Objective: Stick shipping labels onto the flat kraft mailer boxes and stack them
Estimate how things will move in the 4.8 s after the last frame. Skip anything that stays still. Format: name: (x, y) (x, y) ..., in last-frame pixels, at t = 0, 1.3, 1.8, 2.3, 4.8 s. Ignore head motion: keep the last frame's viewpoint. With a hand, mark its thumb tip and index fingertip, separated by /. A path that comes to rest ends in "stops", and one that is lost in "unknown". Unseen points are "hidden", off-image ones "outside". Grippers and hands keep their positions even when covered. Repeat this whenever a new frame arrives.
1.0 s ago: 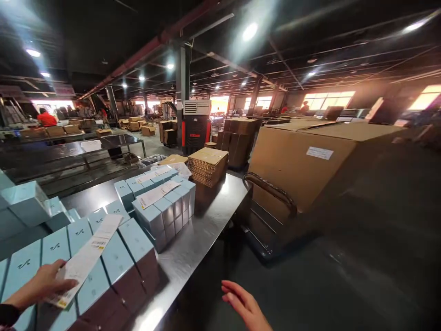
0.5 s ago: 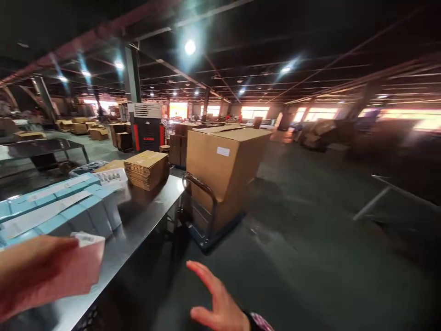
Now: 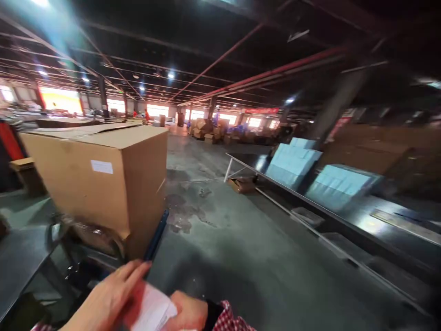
strip of white shipping labels: (148, 311) (189, 155) (159, 144) (125, 141) outside
left hand: (126, 298)/(145, 270) (188, 151)/(189, 153) (157, 143)/(157, 145) (124, 140)/(123, 141) outside
right hand: outside/(157, 330) (190, 155)/(190, 156) (160, 144)/(159, 144) (128, 140)/(126, 141) outside

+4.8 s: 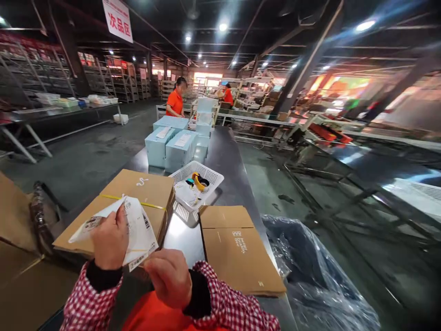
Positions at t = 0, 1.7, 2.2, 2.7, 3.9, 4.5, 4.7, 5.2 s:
strip of white shipping labels: (127, 230) hidden hidden (127, 219) (143, 195) stops
yellow pen: hidden hidden hidden hidden (156, 168) (149, 176) stops
right hand: (151, 274)/(145, 271) (197, 188)/(195, 191) unknown

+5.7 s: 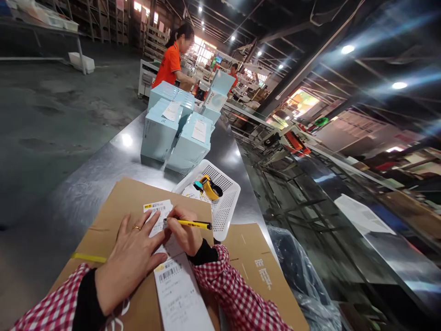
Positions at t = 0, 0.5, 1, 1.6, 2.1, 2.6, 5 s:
strip of white shipping labels: (171, 266) (171, 268) (172, 268) (173, 269) (176, 276) (182, 292) hidden
yellow pen: (189, 223) (190, 223) (190, 222) (192, 220) (214, 225) (214, 218) hidden
left hand: (158, 248)/(169, 233) (159, 248)/(169, 232) (159, 248)/(170, 231) (161, 248)/(169, 232) (162, 247)/(170, 233) (189, 268)/(173, 249) unknown
right hand: (172, 220)/(171, 226) (173, 218)/(173, 224) (174, 220)/(174, 225) (174, 217)/(174, 223) (199, 209)/(195, 204) (207, 216)/(207, 203) unknown

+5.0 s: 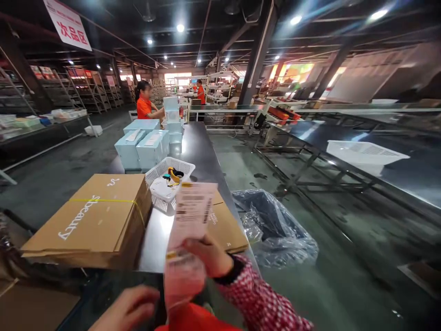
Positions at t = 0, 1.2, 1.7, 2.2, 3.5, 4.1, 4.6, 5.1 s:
strip of white shipping labels: (187, 244) (184, 286) (201, 268) hidden (90, 285) (146, 243) (154, 229) (155, 218)
yellow plastic strap: (110, 200) (110, 200) (110, 200) (110, 200) (110, 200) (115, 204) (117, 207) (118, 207)
single white shipping label: hidden hidden (197, 248) (210, 228) (211, 220) stops
left hand: (149, 305)/(158, 297) (171, 283)/(170, 282) (199, 262)/(203, 259) unknown
right hand: (189, 246)/(180, 240) (202, 251)/(203, 259) (212, 252)/(204, 254) (214, 218)/(212, 223) (146, 207)/(141, 206) (146, 213)/(143, 211) (149, 206)/(150, 212) (147, 209)/(150, 212)

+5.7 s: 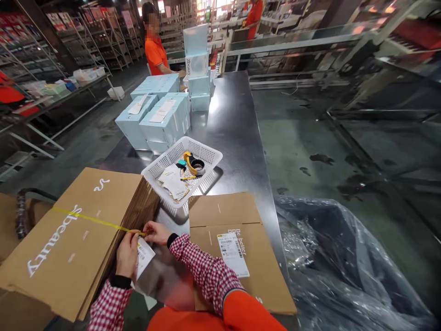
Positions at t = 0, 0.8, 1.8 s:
strip of white shipping labels: (142, 258) (145, 259) outside
yellow plastic strap: (103, 222) (103, 221) (81, 210)
left hand: (138, 234)/(139, 233) (138, 235)/(139, 233) outside/(25, 309)
right hand: (144, 242)/(143, 234) (144, 240)/(140, 242) (93, 189)/(102, 199)

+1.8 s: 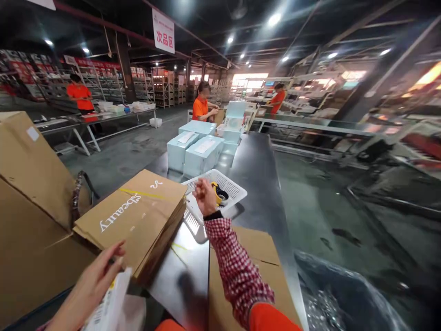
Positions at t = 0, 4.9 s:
strip of white shipping labels: (110, 303) outside
flat kraft mailer box: (254, 276) outside
left hand: (122, 258)/(124, 242) outside
right hand: (190, 181)/(188, 190) outside

